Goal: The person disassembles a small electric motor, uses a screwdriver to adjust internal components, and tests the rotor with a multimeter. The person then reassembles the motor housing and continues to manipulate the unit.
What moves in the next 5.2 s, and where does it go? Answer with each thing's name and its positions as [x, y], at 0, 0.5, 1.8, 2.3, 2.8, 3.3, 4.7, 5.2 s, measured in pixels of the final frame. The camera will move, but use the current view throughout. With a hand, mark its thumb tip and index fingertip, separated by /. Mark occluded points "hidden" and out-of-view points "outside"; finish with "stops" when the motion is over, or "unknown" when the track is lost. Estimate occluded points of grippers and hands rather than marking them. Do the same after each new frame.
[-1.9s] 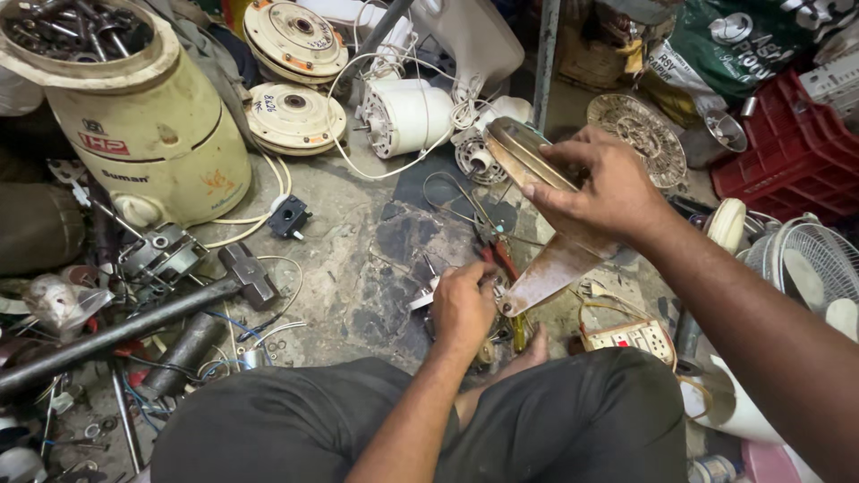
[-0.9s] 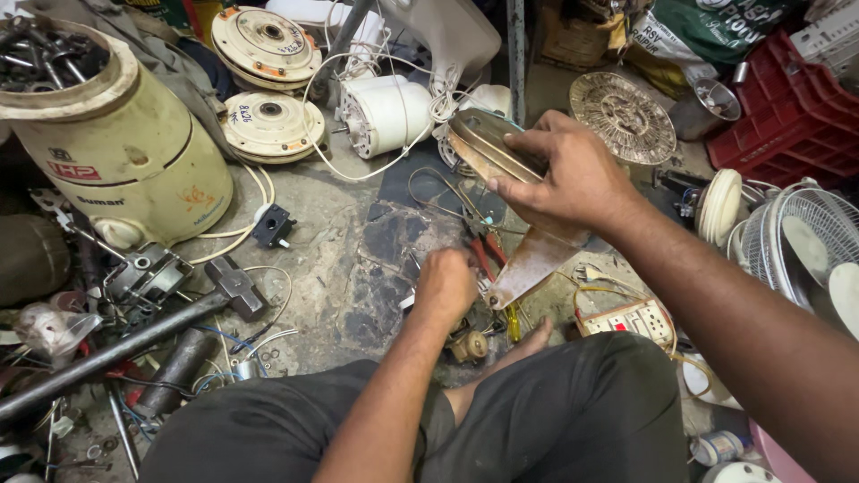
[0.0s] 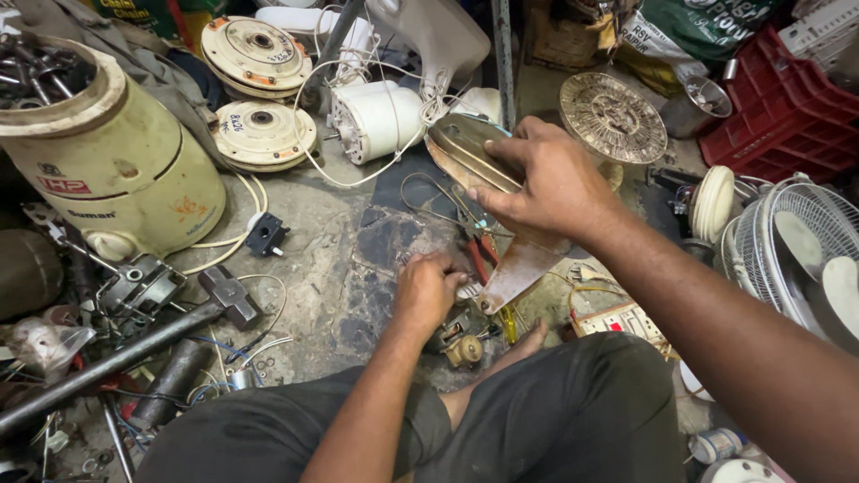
table fan base with stained arm: [503, 178] [502, 178] [504, 179] [505, 177] [501, 197] [500, 193] [520, 191] [518, 192]
small electric fan motor: [454, 325] [453, 324] [456, 322] [456, 321] [459, 319] [458, 322] [468, 327] [471, 327]
right hand: [476, 197]/[494, 147] [476, 196]/[495, 146] [477, 197]/[494, 147] [478, 198]/[495, 148] [496, 246]/[494, 185] [477, 227]/[481, 174] [486, 199]/[499, 163] [486, 198]/[500, 164]

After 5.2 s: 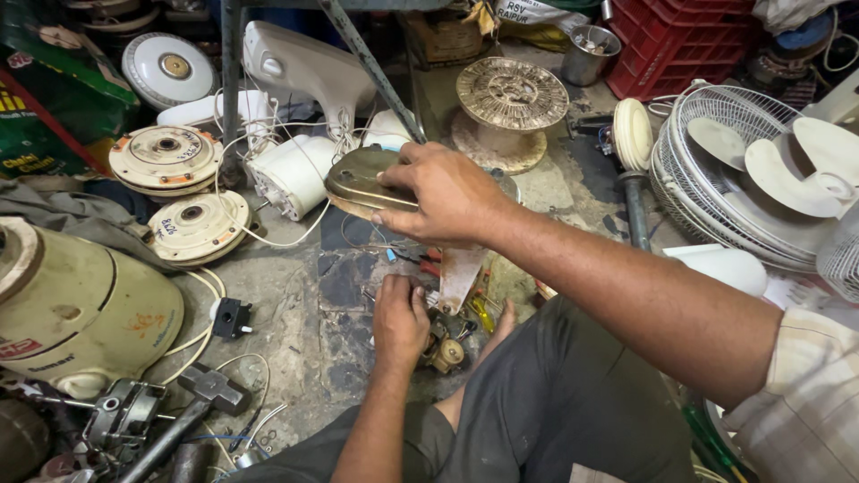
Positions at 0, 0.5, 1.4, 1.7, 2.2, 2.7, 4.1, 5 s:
left hand: [417, 290]/[414, 282] [418, 292]/[412, 290] [415, 294]/[418, 286] [410, 294]/[406, 294] [420, 305]/[422, 292] [416, 286]/[409, 291] [417, 287]/[413, 300] [419, 305]/[413, 299]

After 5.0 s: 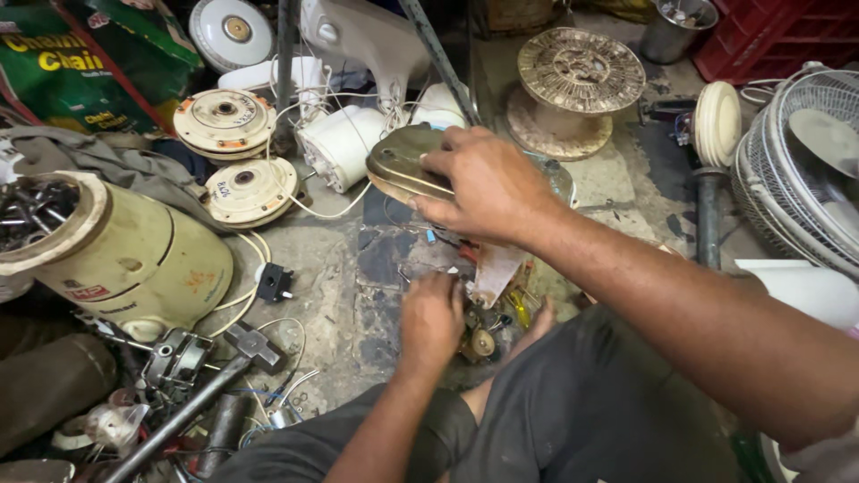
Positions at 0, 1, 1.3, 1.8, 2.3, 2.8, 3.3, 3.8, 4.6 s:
table fan base with stained arm: [459, 181] [449, 187] [450, 186] [451, 184] [449, 185] [449, 187] [448, 190] [438, 197] [522, 91]
small electric fan motor: [470, 321] [460, 318] [459, 317] [459, 315] [456, 317] [457, 317] [456, 321] [443, 322] [376, 278]
left hand: [456, 287]/[451, 280] [446, 274]/[438, 264] [449, 267]/[437, 277] [458, 259]/[457, 264] [444, 294]/[451, 282] [450, 276]/[444, 273] [455, 314]/[459, 280] [406, 313]/[381, 289] [364, 280]/[358, 257]
right hand: [421, 208]/[431, 165] [422, 231]/[420, 178] [421, 233]/[420, 181] [421, 231]/[419, 178] [418, 232]/[416, 178] [417, 234]/[416, 180] [418, 229]/[418, 176] [412, 233]/[409, 178] [528, 115]/[554, 18]

